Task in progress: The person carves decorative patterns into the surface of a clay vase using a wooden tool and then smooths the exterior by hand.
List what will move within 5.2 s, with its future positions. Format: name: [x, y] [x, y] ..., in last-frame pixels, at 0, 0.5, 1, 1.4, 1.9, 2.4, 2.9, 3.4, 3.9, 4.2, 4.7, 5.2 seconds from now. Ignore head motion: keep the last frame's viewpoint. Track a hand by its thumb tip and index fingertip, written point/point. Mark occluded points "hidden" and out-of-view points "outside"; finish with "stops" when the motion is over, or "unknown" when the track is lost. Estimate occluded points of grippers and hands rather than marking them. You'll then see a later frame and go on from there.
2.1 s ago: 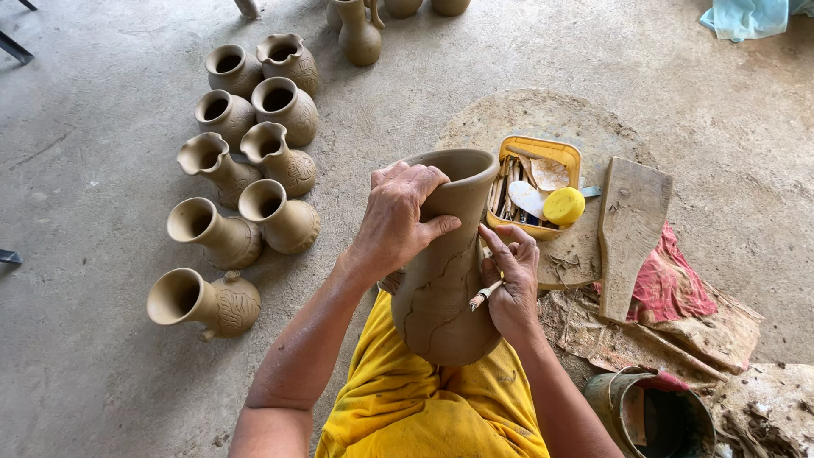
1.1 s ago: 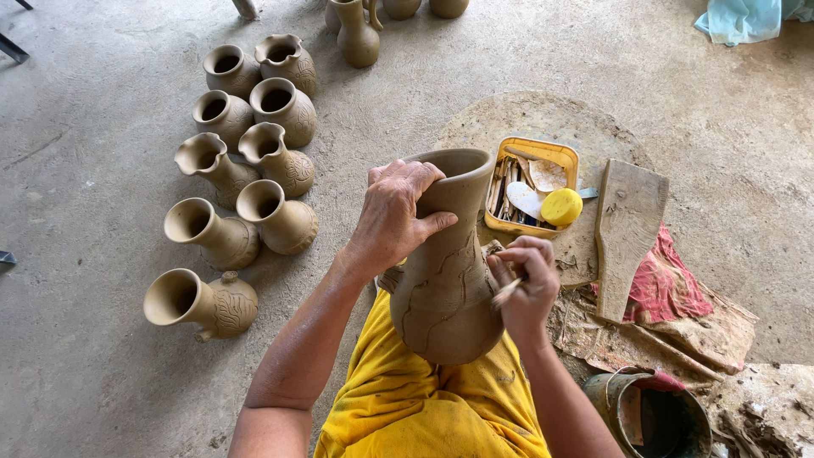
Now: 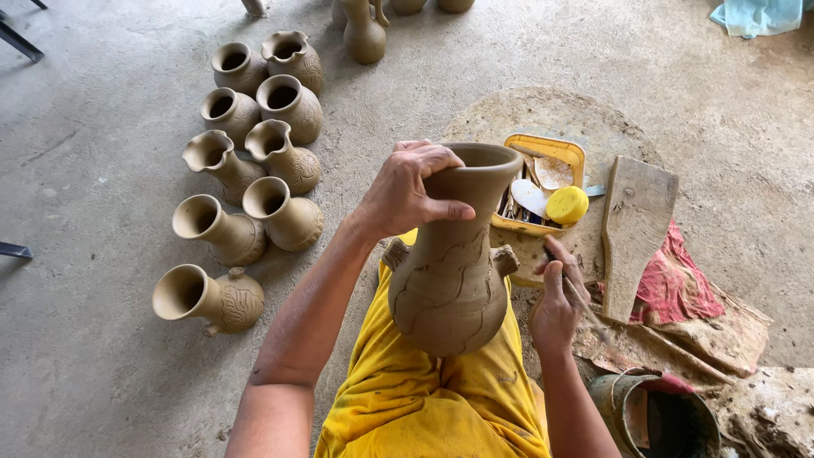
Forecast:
tall carved clay vase with stub handles: [453, 257] [426, 256] [441, 263] [450, 261] [449, 261] [448, 262] [447, 261] [439, 262] [459, 248] stops
thin wooden carving tool: [579, 300] [517, 306] [561, 285] [549, 289] [544, 288] [544, 302] [554, 313] [587, 323] [457, 426] [455, 424] [453, 421] [472, 430]
left hand: [472, 222]/[461, 178] [416, 202]/[402, 176] [459, 212]/[439, 187] [472, 221]/[451, 190] [474, 221]/[452, 191] [474, 221]/[452, 190] [469, 219]/[449, 189] [467, 205]/[455, 165] [501, 180]/[492, 132] [501, 181]/[490, 136] [501, 185]/[486, 139] [497, 188]/[481, 145]
right hand: [556, 263]/[550, 246] [481, 265]/[484, 249] [514, 253]/[521, 248] [510, 254]/[519, 251] [506, 255]/[512, 252] [504, 262]/[508, 263] [520, 272]/[519, 269] [584, 302]/[549, 273] [432, 380]/[430, 378] [431, 369]/[424, 367] [433, 368]/[427, 367] [447, 379]/[442, 378]

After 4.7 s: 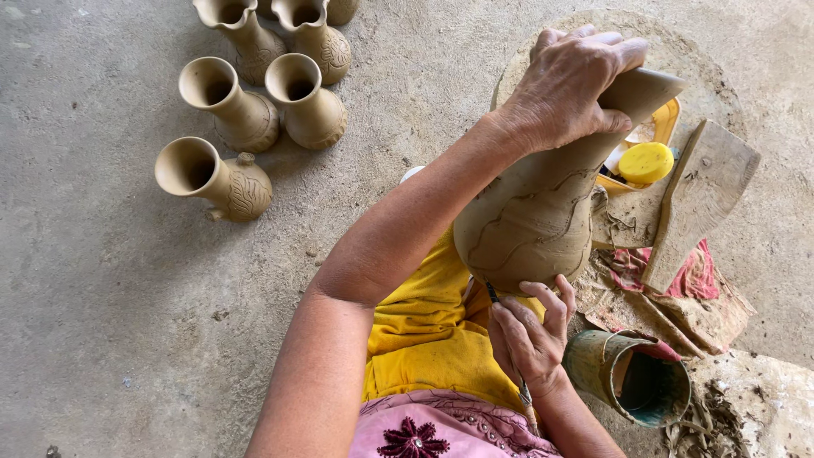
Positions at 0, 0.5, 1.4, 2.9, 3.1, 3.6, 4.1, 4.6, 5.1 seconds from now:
thin wooden carving tool: [515, 363] [536, 374] [529, 366] [556, 367] [567, 373] [598, 375] [564, 356] [591, 363] [604, 349]
left hand: [629, 124]/[638, 63] [625, 127]/[633, 68] [622, 131]/[631, 76] [618, 137]/[625, 79] [617, 137]/[623, 81] [617, 140]/[620, 89] stops
right hand: [497, 307]/[497, 306] [513, 320]/[512, 319] [505, 310]/[504, 308] [523, 307]/[522, 308] [536, 311]/[533, 313] [557, 311]/[557, 315] [523, 301]/[525, 299] [554, 307]/[552, 312] [549, 299]/[555, 300]

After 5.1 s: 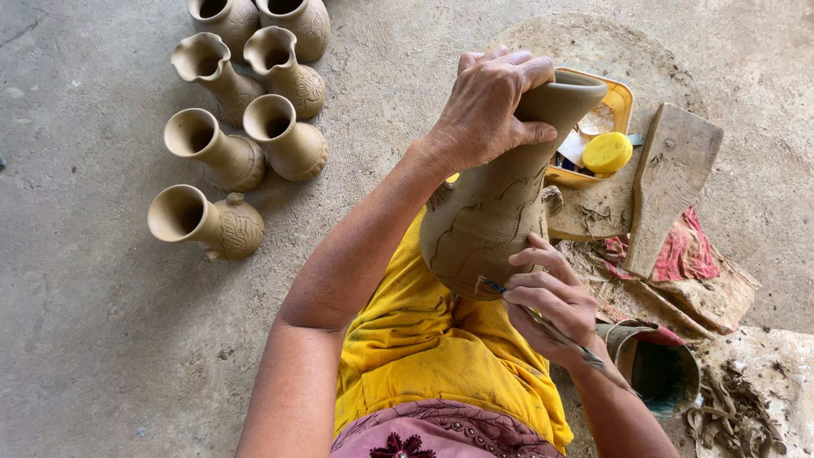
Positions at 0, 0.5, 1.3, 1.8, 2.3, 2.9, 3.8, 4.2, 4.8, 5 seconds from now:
thin wooden carving tool: [562, 338] [543, 329] [600, 321] [557, 310] [592, 315] [624, 304] [622, 294] [587, 291] [582, 295] [589, 294]
left hand: [550, 137]/[548, 85] [549, 139]/[547, 86] [548, 141]/[540, 98] [550, 141]/[548, 86] [547, 141]/[544, 86] [550, 142]/[541, 92] [545, 148]/[539, 95] [557, 154]/[558, 109] [559, 155]/[573, 100] [558, 155]/[573, 99]
right hand: [507, 296]/[511, 296] [495, 292]/[496, 288] [541, 291]/[549, 287] [501, 284]/[508, 276] [528, 280]/[538, 279] [552, 281]/[559, 277] [558, 269]/[564, 268] [525, 271]/[533, 266] [521, 268]/[531, 264] [530, 268]/[539, 266]

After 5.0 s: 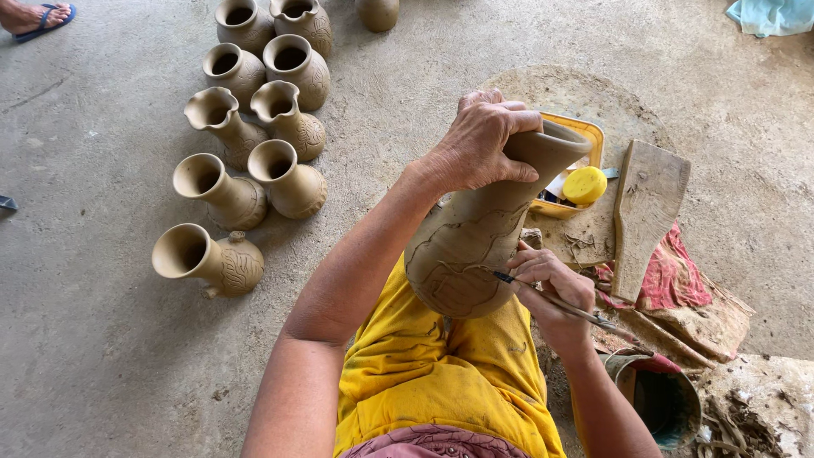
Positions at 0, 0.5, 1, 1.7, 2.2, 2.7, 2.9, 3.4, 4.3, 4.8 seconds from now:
thin wooden carving tool: [567, 307] [592, 294] [575, 288] [580, 275] [600, 266] [584, 264] [593, 264] [594, 260] [603, 244] [601, 243]
left hand: [531, 182]/[539, 135] [535, 182]/[541, 135] [533, 182]/[539, 137] [534, 186]/[540, 138] [534, 187]/[544, 137] [536, 186]/[543, 138] [535, 187]/[543, 139] [536, 189]/[540, 143] [525, 180]/[523, 141] [527, 181]/[526, 140]
right hand: [513, 284]/[521, 282] [534, 277]/[538, 275] [520, 274]/[527, 270] [524, 267]/[529, 258] [544, 258]/[550, 255] [532, 258]/[538, 250] [542, 254]/[547, 248] [544, 248]/[550, 242] [553, 236]/[560, 229] [556, 231]/[562, 224]

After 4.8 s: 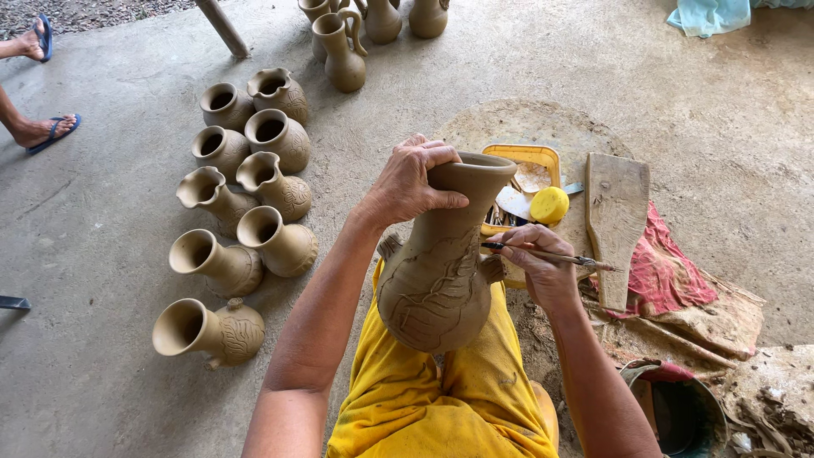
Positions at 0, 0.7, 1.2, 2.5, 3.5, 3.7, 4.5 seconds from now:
tall carved clay vase with stub handles: [443, 254] [444, 254] [436, 251] [432, 246] [430, 262] stops
thin wooden carving tool: [549, 256] [553, 256] [565, 266] hidden [533, 307] [530, 307] [501, 307]
left hand: [465, 210]/[458, 174] [465, 214]/[459, 178] [462, 200]/[454, 167] [466, 194]/[458, 161] [462, 210]/[455, 178] [461, 223]/[458, 178] [463, 228]/[457, 187]
right hand: [507, 252]/[511, 244] [516, 247]/[517, 241] [553, 230]/[542, 230] [438, 311]/[417, 293] [514, 267]/[512, 253] [507, 264]/[497, 249] [487, 270]/[487, 264]

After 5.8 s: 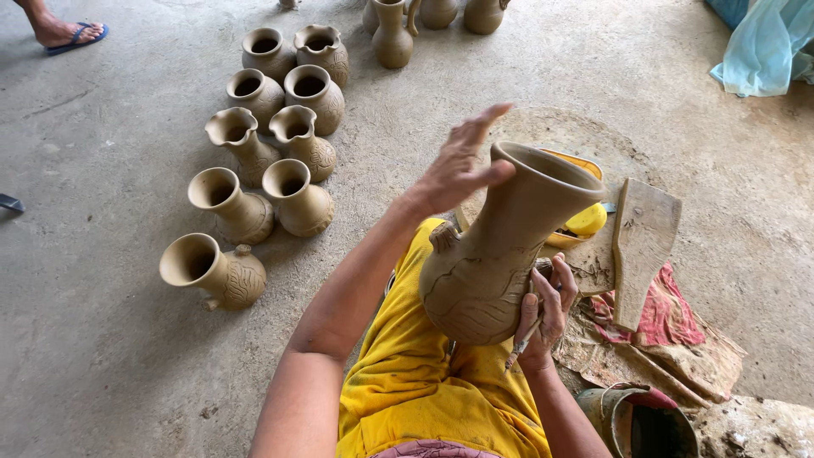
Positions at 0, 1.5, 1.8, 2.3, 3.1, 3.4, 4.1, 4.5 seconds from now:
tall carved clay vase with stub handles: [499, 252] [508, 275] [508, 275] [503, 261] stops
thin wooden carving tool: [525, 341] [536, 368] [605, 323] [524, 280] [539, 290] [508, 311] [485, 297] [504, 280]
left hand: [502, 171]/[503, 112] [423, 264]/[425, 219] [414, 262]/[412, 228] [455, 267]/[451, 262] [470, 349]/[427, 263] stops
right hand: [530, 295]/[531, 273] [540, 317]/[530, 301] [609, 302]/[556, 277] [469, 276]/[466, 269] [473, 298]/[477, 285] [449, 322]/[451, 307] [448, 315]/[449, 302] [461, 305]/[456, 293]

